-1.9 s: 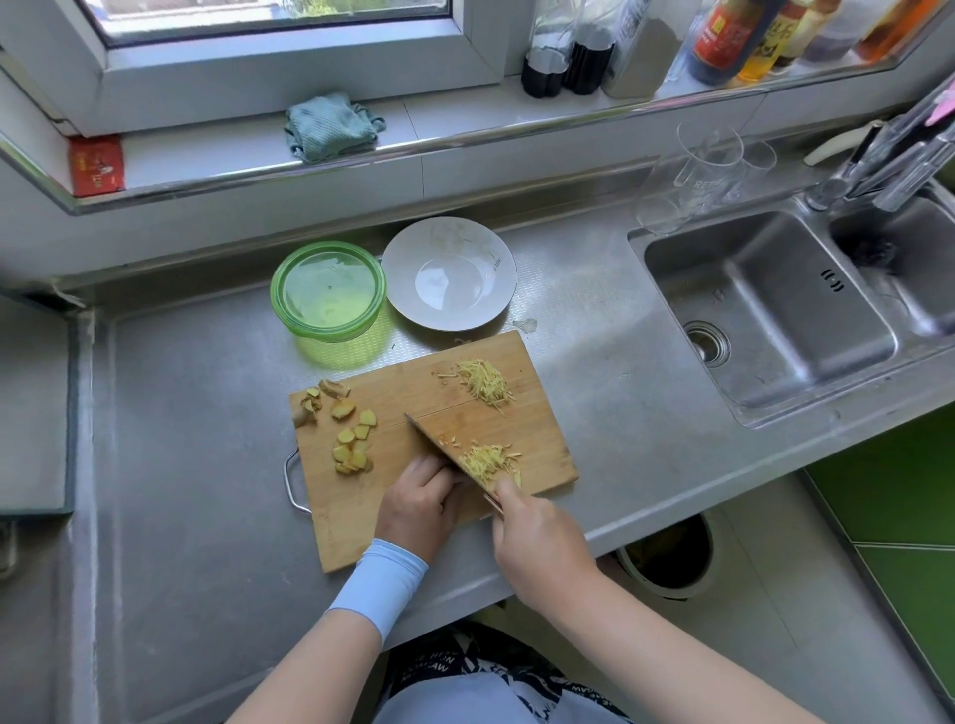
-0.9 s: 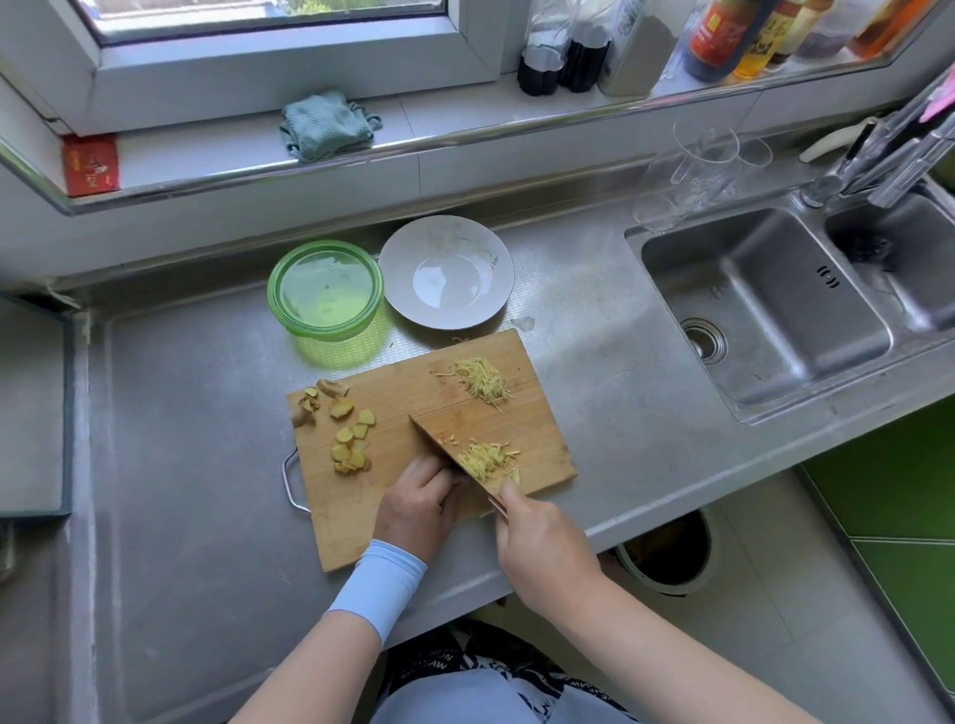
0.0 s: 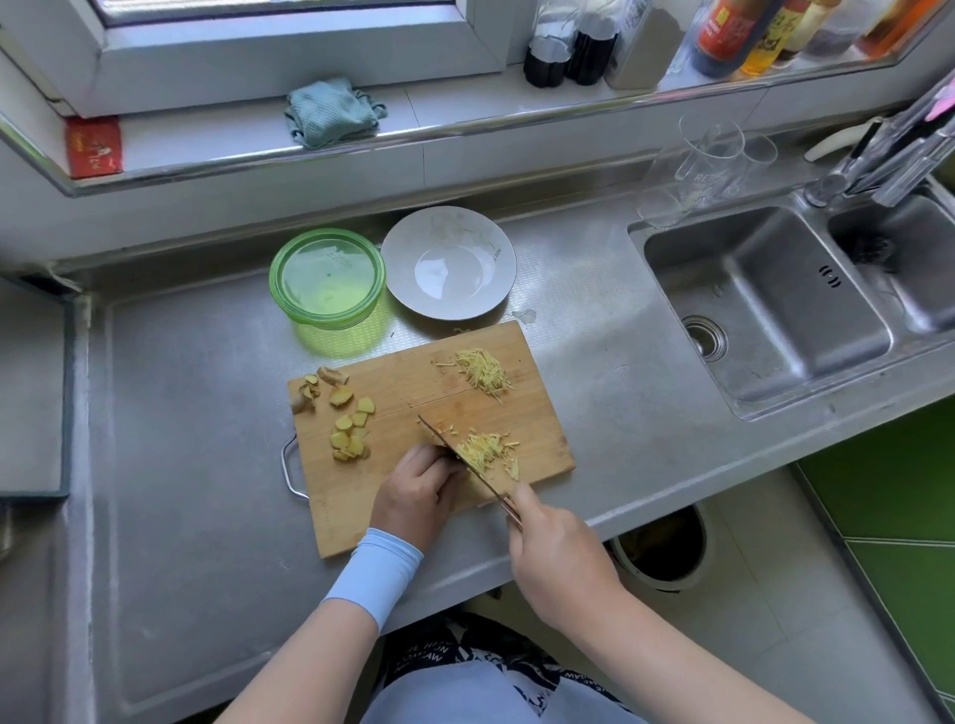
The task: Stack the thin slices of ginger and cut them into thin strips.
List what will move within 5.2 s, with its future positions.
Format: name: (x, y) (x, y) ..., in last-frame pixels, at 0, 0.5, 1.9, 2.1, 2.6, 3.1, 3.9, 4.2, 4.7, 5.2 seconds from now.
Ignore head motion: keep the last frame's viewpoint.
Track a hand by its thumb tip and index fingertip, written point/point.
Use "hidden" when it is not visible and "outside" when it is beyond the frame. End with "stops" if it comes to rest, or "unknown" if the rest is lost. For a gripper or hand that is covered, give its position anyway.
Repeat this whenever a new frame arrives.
cleaver with dark handle: (467, 466) (449, 446) (458, 459) (444, 444) (440, 444) (436, 442) (459, 470) (433, 443) (435, 445) (437, 450)
right hand: (513, 513)/(509, 483) (493, 494)/(495, 479) (499, 505)/(499, 479) (485, 491)/(489, 486) (483, 487)/(484, 480) (483, 491)/(481, 478) (501, 518)/(499, 478) (477, 489)/(479, 482) stops

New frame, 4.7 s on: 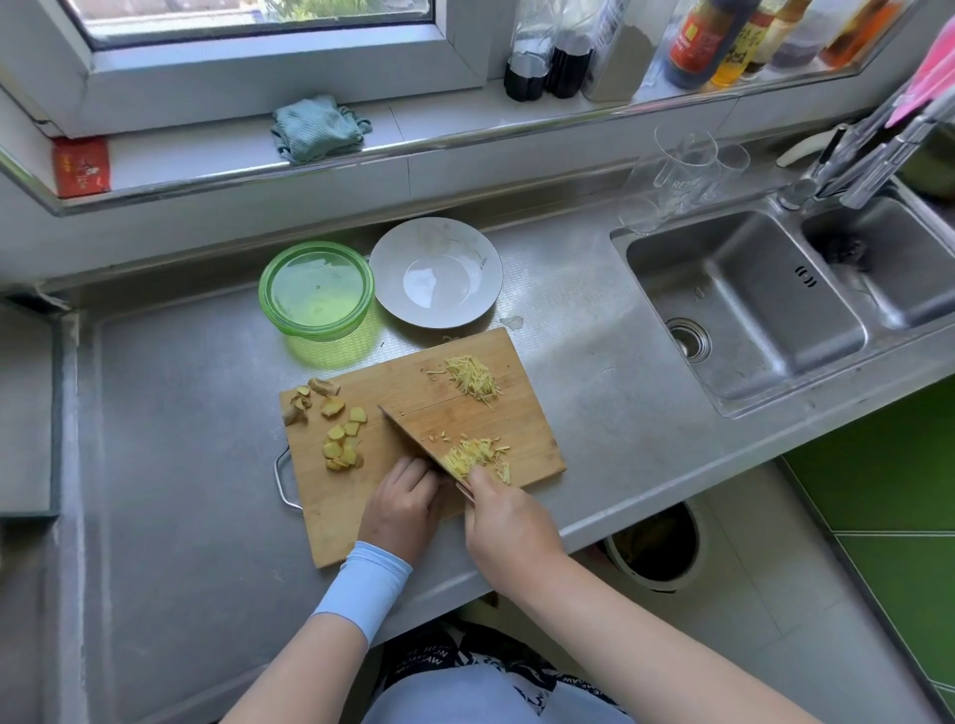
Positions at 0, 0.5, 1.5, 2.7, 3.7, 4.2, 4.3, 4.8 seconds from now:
cleaver with dark handle: (427, 451) (429, 455) (437, 468) (420, 451) (424, 462) (429, 464) (420, 459) (417, 458)
left hand: (443, 470)/(436, 481) (439, 473)/(434, 482) (437, 474)/(436, 480) (438, 476)/(436, 482) (433, 480)/(433, 485) stops
right hand: (471, 495)/(473, 484) (475, 496)/(474, 482) (484, 511)/(482, 480) (465, 496)/(468, 490) (468, 505)/(469, 491) (472, 511)/(472, 492) (464, 502)/(469, 501) (460, 501)/(463, 497)

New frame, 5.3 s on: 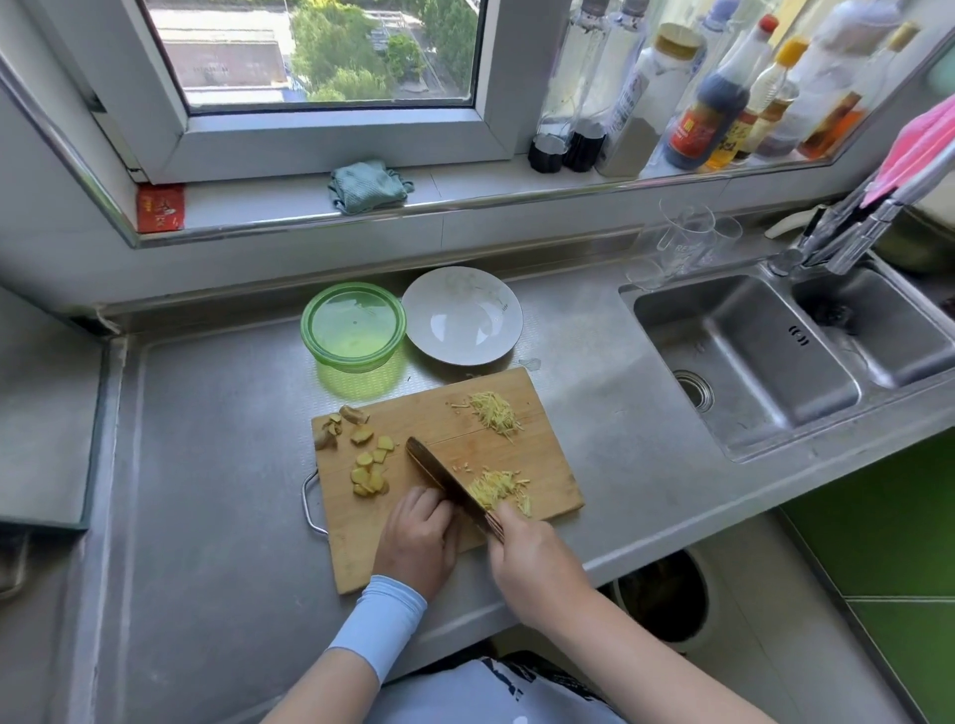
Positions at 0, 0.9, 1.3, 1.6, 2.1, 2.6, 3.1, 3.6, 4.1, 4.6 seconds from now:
cleaver with dark handle: (452, 487) (504, 499) (505, 444) (505, 439) (490, 423) (467, 429) (526, 407) (503, 417) (527, 406) (533, 386)
bunch of thin ginger strips: (498, 488) (505, 474) hidden hidden hidden (512, 435) (497, 438) stops
left hand: (452, 512)/(451, 517) (405, 464)/(414, 458) (417, 470)/(426, 455) (411, 470)/(417, 454) (396, 470)/(403, 442) (370, 466)/(383, 451) (431, 451)/(455, 441) (529, 550)/(525, 526) (518, 498)/(515, 501) (466, 425)/(475, 413)
right hand: (491, 528)/(496, 531) (553, 507)/(577, 516) (551, 443)/(553, 449) (545, 443)/(544, 449) (523, 443)/(521, 453) (493, 460)/(490, 470) (569, 434)/(592, 449) (546, 430)/(548, 439) (570, 430)/(588, 446) (570, 412)/(591, 433)

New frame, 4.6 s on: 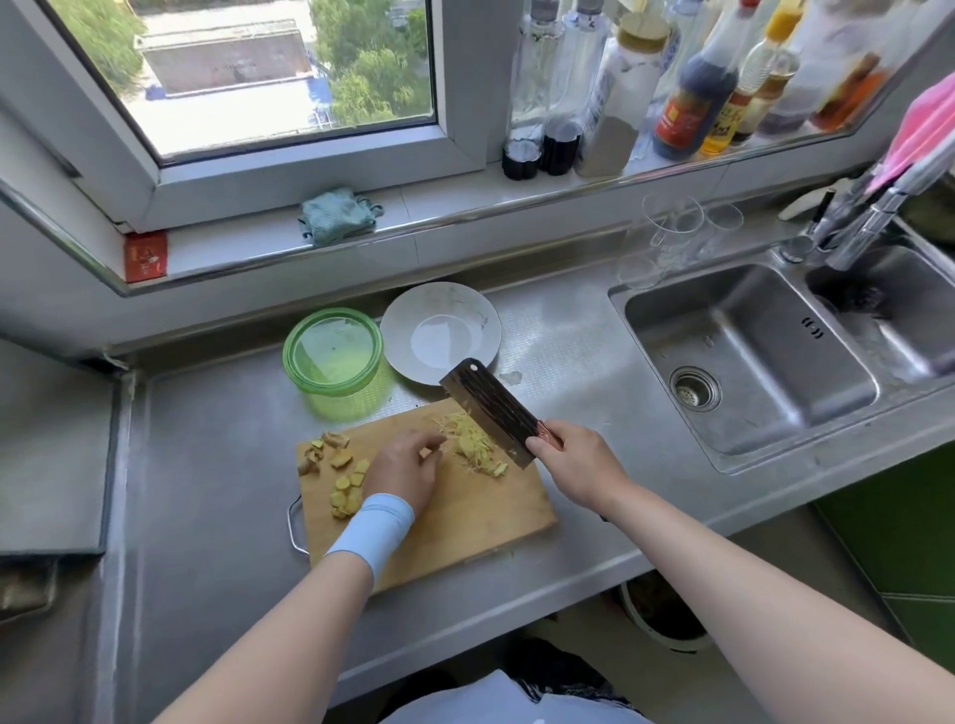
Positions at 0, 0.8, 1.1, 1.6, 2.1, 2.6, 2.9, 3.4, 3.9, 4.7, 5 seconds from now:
cleaver with dark handle: (495, 412) (453, 429) (471, 449) (496, 459) (500, 456) (509, 437) (502, 443) (509, 442) (515, 444) (482, 429) (422, 441)
left hand: (436, 449)/(445, 437) (343, 423)/(359, 406) (436, 457)/(456, 430) (458, 445)/(462, 425) (466, 449)/(479, 418) (397, 420)/(408, 391) (474, 504)/(489, 458) (466, 495)/(486, 453) (457, 432)/(468, 399) (419, 444)/(430, 426) (334, 481)/(342, 459)
right hand: (533, 438)/(552, 459) (488, 476)/(485, 447) (492, 485)/(480, 456) (530, 497)/(525, 476) (539, 498)/(532, 476) (550, 455)/(559, 472) (528, 469)/(528, 490) (530, 467)/(532, 488) (534, 467)/(540, 493) (531, 448)/(550, 475) (462, 471)/(448, 448)

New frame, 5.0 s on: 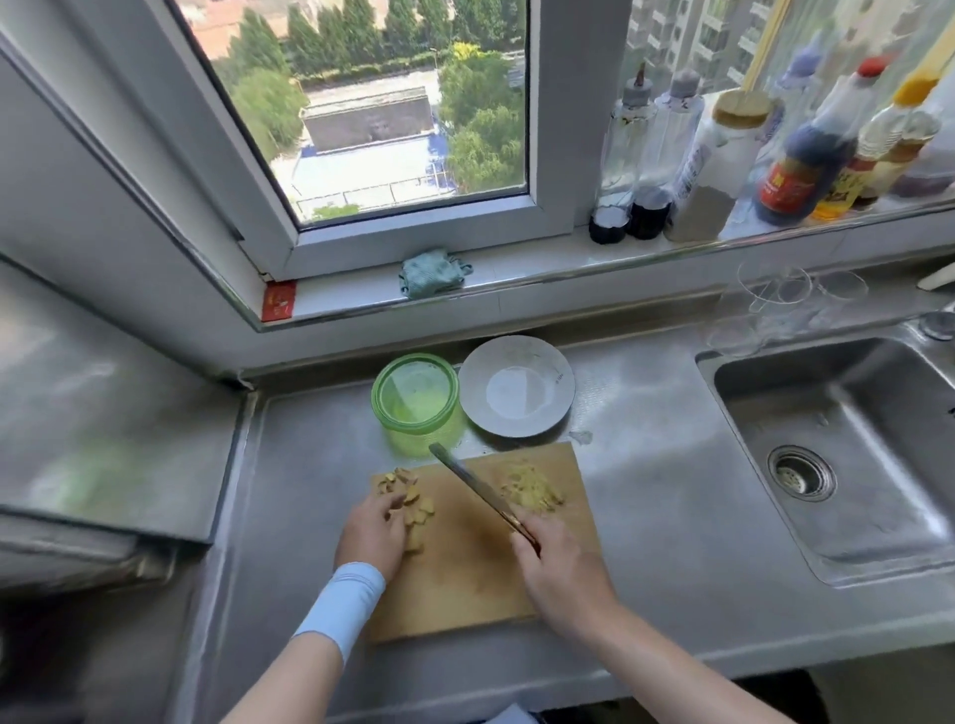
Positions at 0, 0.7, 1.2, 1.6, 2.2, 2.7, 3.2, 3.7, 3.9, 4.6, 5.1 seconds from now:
cleaver with dark handle: (482, 491) (512, 479) (514, 471) (510, 478) stops
stack of thin ginger slices: (415, 530) (415, 530) (415, 530) (415, 530) (415, 530) (438, 570) (435, 580) stops
left hand: (397, 517)/(407, 497) (478, 510)/(491, 475) (393, 498)/(404, 484) (402, 528)/(406, 508) (385, 515)/(389, 513) (415, 565)/(419, 553) (427, 591)/(434, 573) (426, 588)/(431, 573) (430, 589)/(426, 581) (435, 586)/(437, 573) (436, 581)/(440, 571)
right hand: (514, 531)/(504, 504) (560, 521)/(558, 496) (483, 501)/(468, 491) (437, 504)/(415, 493) (433, 561)/(434, 555) (442, 577)/(442, 573) (439, 595)/(437, 593) (437, 596)/(429, 580) (445, 572)/(434, 568) (453, 598)/(442, 598) (448, 595)/(440, 590)

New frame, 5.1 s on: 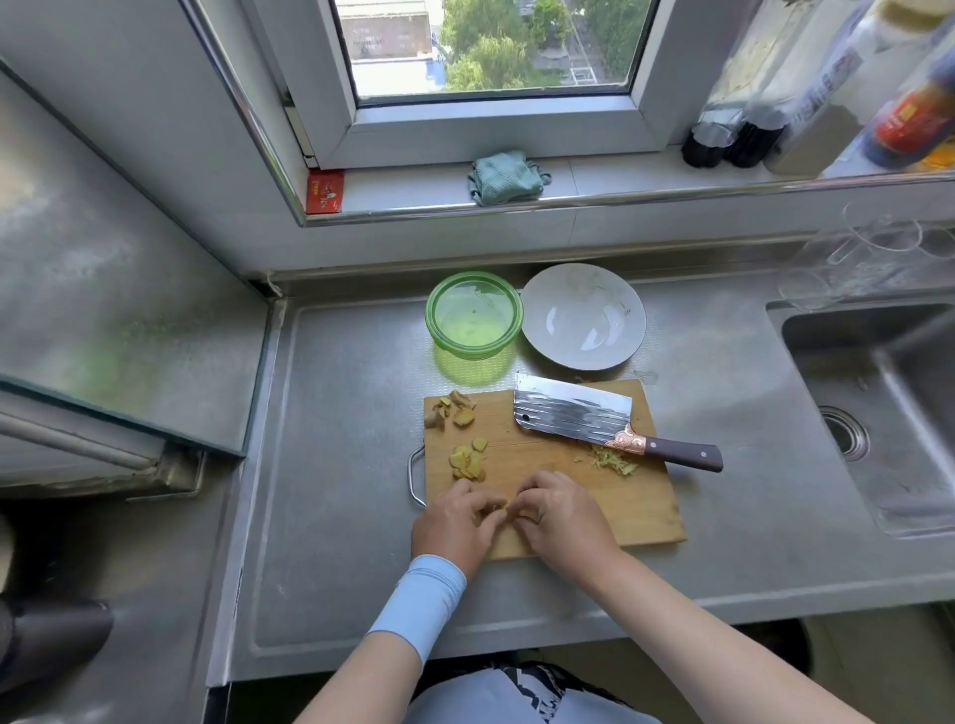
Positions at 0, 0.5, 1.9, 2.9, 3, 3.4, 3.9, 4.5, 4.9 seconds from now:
left hand: (507, 507)/(508, 498) (503, 511)/(502, 502) (462, 465)/(462, 454) (475, 480)/(478, 471) (487, 493)/(488, 485) (514, 500)/(512, 493) (513, 523)/(515, 499) stops
right hand: (516, 522)/(509, 517) (510, 510)/(502, 501) (479, 468)/(477, 460) (520, 507)/(521, 505) (519, 507)/(521, 505) (520, 490)/(518, 499) (532, 508)/(545, 519) (522, 521)/(517, 504) (517, 520)/(512, 495)

